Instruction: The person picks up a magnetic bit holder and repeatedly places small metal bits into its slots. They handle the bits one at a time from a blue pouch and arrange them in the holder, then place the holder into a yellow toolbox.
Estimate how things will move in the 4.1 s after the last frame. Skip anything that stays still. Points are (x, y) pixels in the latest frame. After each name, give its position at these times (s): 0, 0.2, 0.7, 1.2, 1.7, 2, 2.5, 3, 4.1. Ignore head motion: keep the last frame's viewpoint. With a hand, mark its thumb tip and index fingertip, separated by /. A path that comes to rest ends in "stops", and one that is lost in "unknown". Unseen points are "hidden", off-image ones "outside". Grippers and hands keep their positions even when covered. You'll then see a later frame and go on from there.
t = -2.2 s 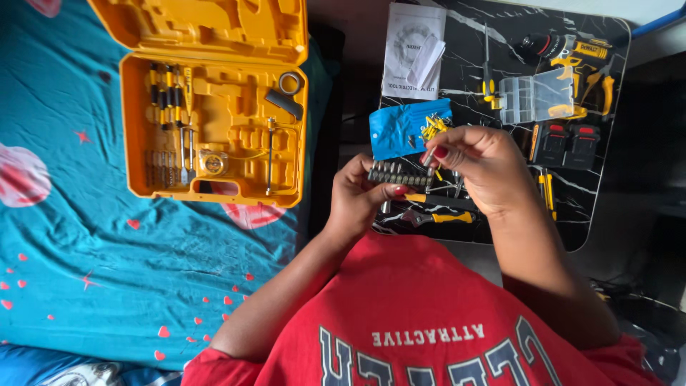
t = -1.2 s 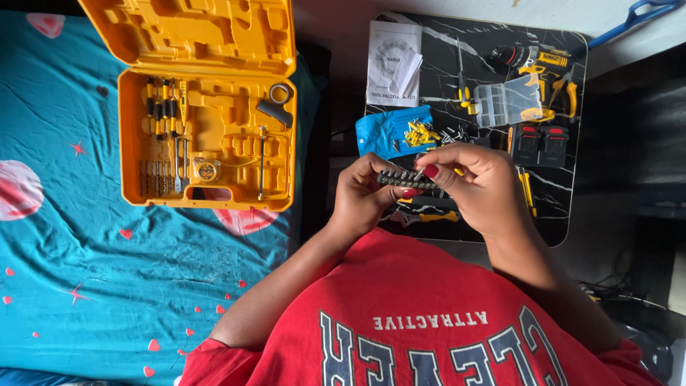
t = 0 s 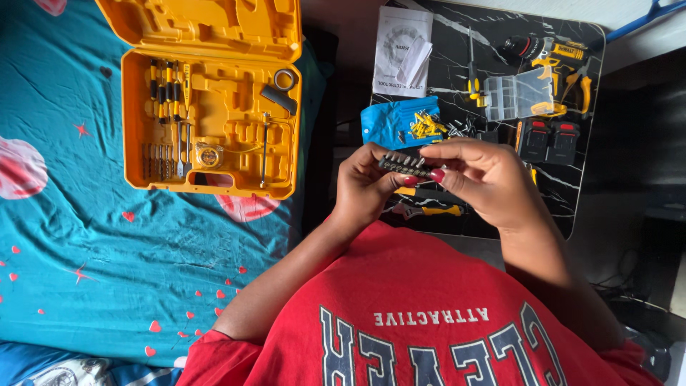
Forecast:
black bit holder strip: (405, 167) (405, 165) (402, 164) (404, 156) (370, 160) (372, 164) (378, 164) (382, 162) (413, 163)
small metal screwdriver bit: (402, 137) (402, 137) (402, 137) (402, 137) (402, 137) (402, 137) hidden hidden (428, 155)
left hand: (407, 174)/(398, 165) (408, 174)/(399, 164) (407, 169)/(399, 161) (402, 163)/(395, 152) (370, 164)/(361, 158) (373, 169)/(363, 165) (379, 170)/(369, 164) (382, 166)/(373, 158) (409, 170)/(404, 155)
right hand: (439, 174)/(429, 155) (430, 165)/(427, 156) (420, 162)/(422, 159) (471, 117)/(453, 115) (438, 141)/(437, 137) (428, 133)/(425, 129) (414, 143)/(413, 134) (413, 147)/(417, 142) (436, 151)/(435, 122)

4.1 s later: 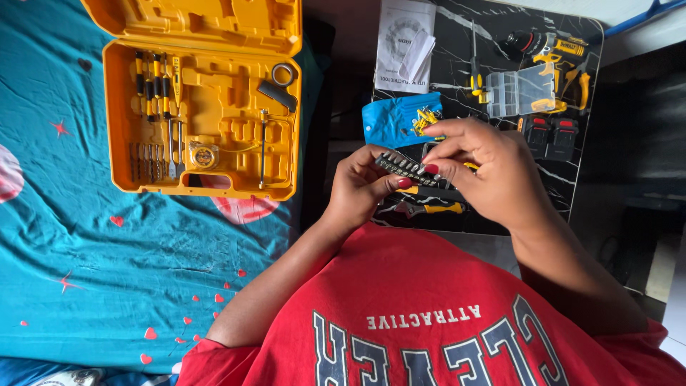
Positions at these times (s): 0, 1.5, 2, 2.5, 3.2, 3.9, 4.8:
black bit holder strip: (406, 172) (392, 171) (390, 169) (394, 162) (389, 164) (383, 163) (382, 165)
small metal screwdriver bit: (422, 169) hidden hidden (408, 158) (408, 156) (414, 160) (413, 165)
left hand: (402, 179)/(398, 164) (394, 177)/(388, 167) (395, 177)/(388, 164) (392, 172)/(388, 152) (388, 171)/(384, 155) stops
right hand: (430, 163)/(429, 133) (419, 185)/(416, 164) (421, 189)/(416, 165) (422, 160)/(413, 151) (414, 152)/(414, 146) (421, 156)/(416, 148) (423, 161)/(417, 152)

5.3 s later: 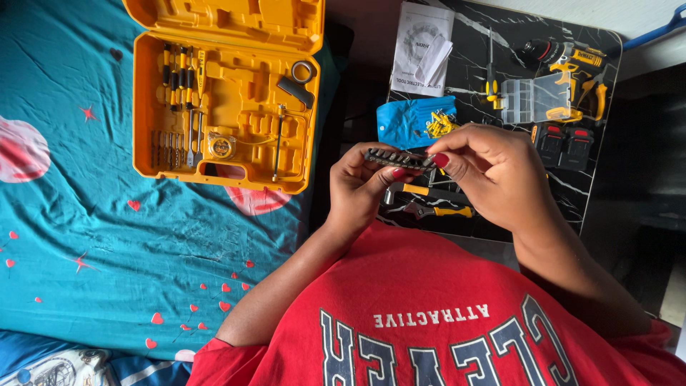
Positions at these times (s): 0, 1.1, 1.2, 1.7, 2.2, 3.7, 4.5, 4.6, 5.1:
black bit holder strip: (399, 161) (391, 150) (392, 148) (392, 161) (400, 166) (394, 170) (392, 167) stops
left hand: (396, 167)/(394, 152) (396, 159)/(393, 146) (397, 156)/(395, 145) (391, 167)/(391, 156) (397, 162)/(402, 156) (383, 168)/(391, 164) stops
right hand: (437, 159)/(434, 152) (406, 147)/(407, 143) (407, 145)/(408, 142) (453, 109)/(447, 104) (406, 160)/(417, 162) (424, 167)/(427, 171) (428, 153)/(427, 152) (423, 162)/(423, 159) (414, 162)/(417, 160)

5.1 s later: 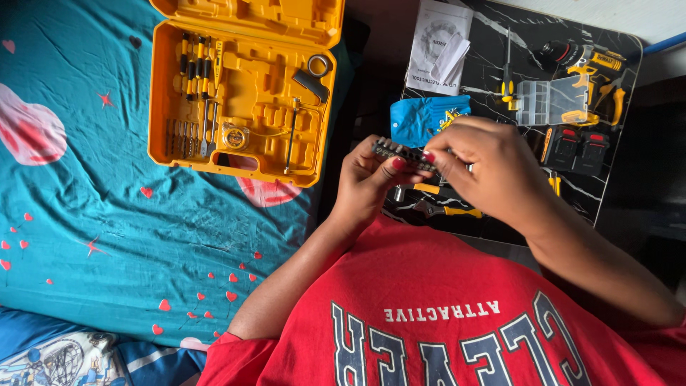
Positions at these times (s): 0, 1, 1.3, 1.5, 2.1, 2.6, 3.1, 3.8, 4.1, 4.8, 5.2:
black bit holder strip: (405, 159) (399, 150) (400, 149) (402, 149) (413, 157) (411, 160) (408, 157) (406, 152) (416, 150) (421, 157) (424, 159)
small metal screwdriver bit: hidden hidden hidden hidden (445, 124) (441, 160) (431, 160) (426, 158) (436, 151) (467, 132) (470, 130)
left hand: (398, 157)/(401, 154) (396, 146)/(397, 144) (396, 145)/(399, 144) (398, 146)/(401, 145) (408, 154)/(413, 152) (407, 158)/(408, 158) (406, 155)/(406, 154) (405, 150)/(407, 150) (411, 154)/(415, 149) (418, 159)/(419, 152) (422, 163)/(425, 154)
right hand: (431, 155)/(434, 153) (421, 145)/(425, 147) (422, 144)/(427, 145) (425, 143)/(428, 142) (444, 129)/(441, 123) (453, 156)/(449, 152) (437, 163)/(436, 160) (434, 166)/(434, 164) (447, 154)/(444, 152) (476, 124)/(462, 108) (478, 134)/(481, 125)

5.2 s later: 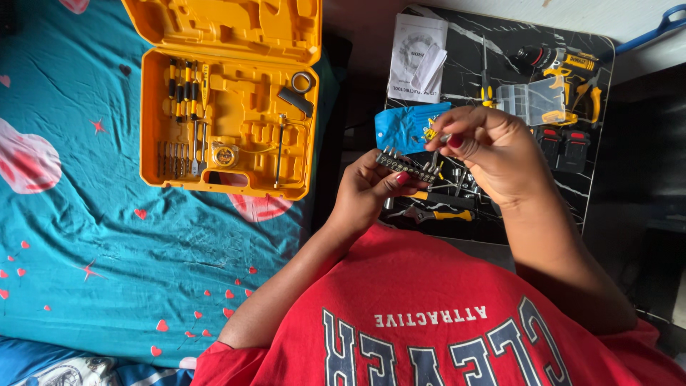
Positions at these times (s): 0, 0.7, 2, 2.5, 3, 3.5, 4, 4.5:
black bit holder strip: (406, 168) (413, 174) (399, 172) (397, 172) (399, 172) (404, 174) (413, 172) (421, 171)
small metal screwdriver bit: (445, 139) (443, 140) (414, 149) (412, 158) (409, 167) (408, 163) hidden hidden
left hand: (404, 173)/(407, 164) (409, 181)/(414, 167) (401, 160)/(406, 158) (402, 168)/(406, 165) (412, 182)/(413, 162) (415, 186)/(416, 173) (415, 179)/(419, 158) (405, 172)/(413, 162)
right hand: (453, 143)/(455, 134) (478, 104)/(463, 123) (419, 150)/(413, 129) (421, 161)/(420, 160) (420, 165)/(420, 162) (415, 168)/(416, 163) (420, 163)/(420, 160) (430, 161)/(421, 160)

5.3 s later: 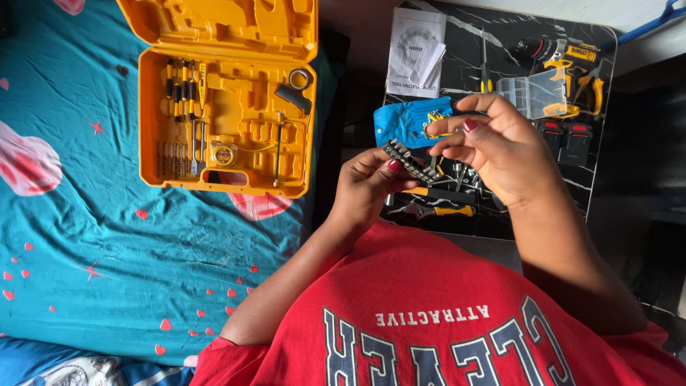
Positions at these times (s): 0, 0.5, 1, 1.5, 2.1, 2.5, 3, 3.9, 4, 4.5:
black bit holder strip: (409, 164) (410, 162) (413, 163) (411, 161) (405, 164) (403, 162) (403, 169) (367, 176) (373, 175) (379, 170)
small metal screwdriver bit: (459, 130) (425, 149) (419, 155) (429, 151) hidden hidden hidden hidden hidden hidden
left hand: (392, 162)/(400, 159) (392, 161)/(400, 155) (397, 162)/(404, 157) (396, 161)/(404, 155) (393, 162)/(399, 153) (391, 162)/(396, 154) (394, 170)/(395, 168) (364, 179)/(364, 178) (368, 179)/(369, 176) (377, 173)/(379, 170)
right hand: (469, 124)/(462, 114) (432, 147)/(438, 141) (428, 148)/(432, 124) (428, 144)/(426, 139) (415, 153)/(416, 151) (409, 154)/(412, 151) (409, 161)/(407, 161) (456, 151)/(457, 148) (445, 144)/(446, 141) (424, 131)/(425, 127)

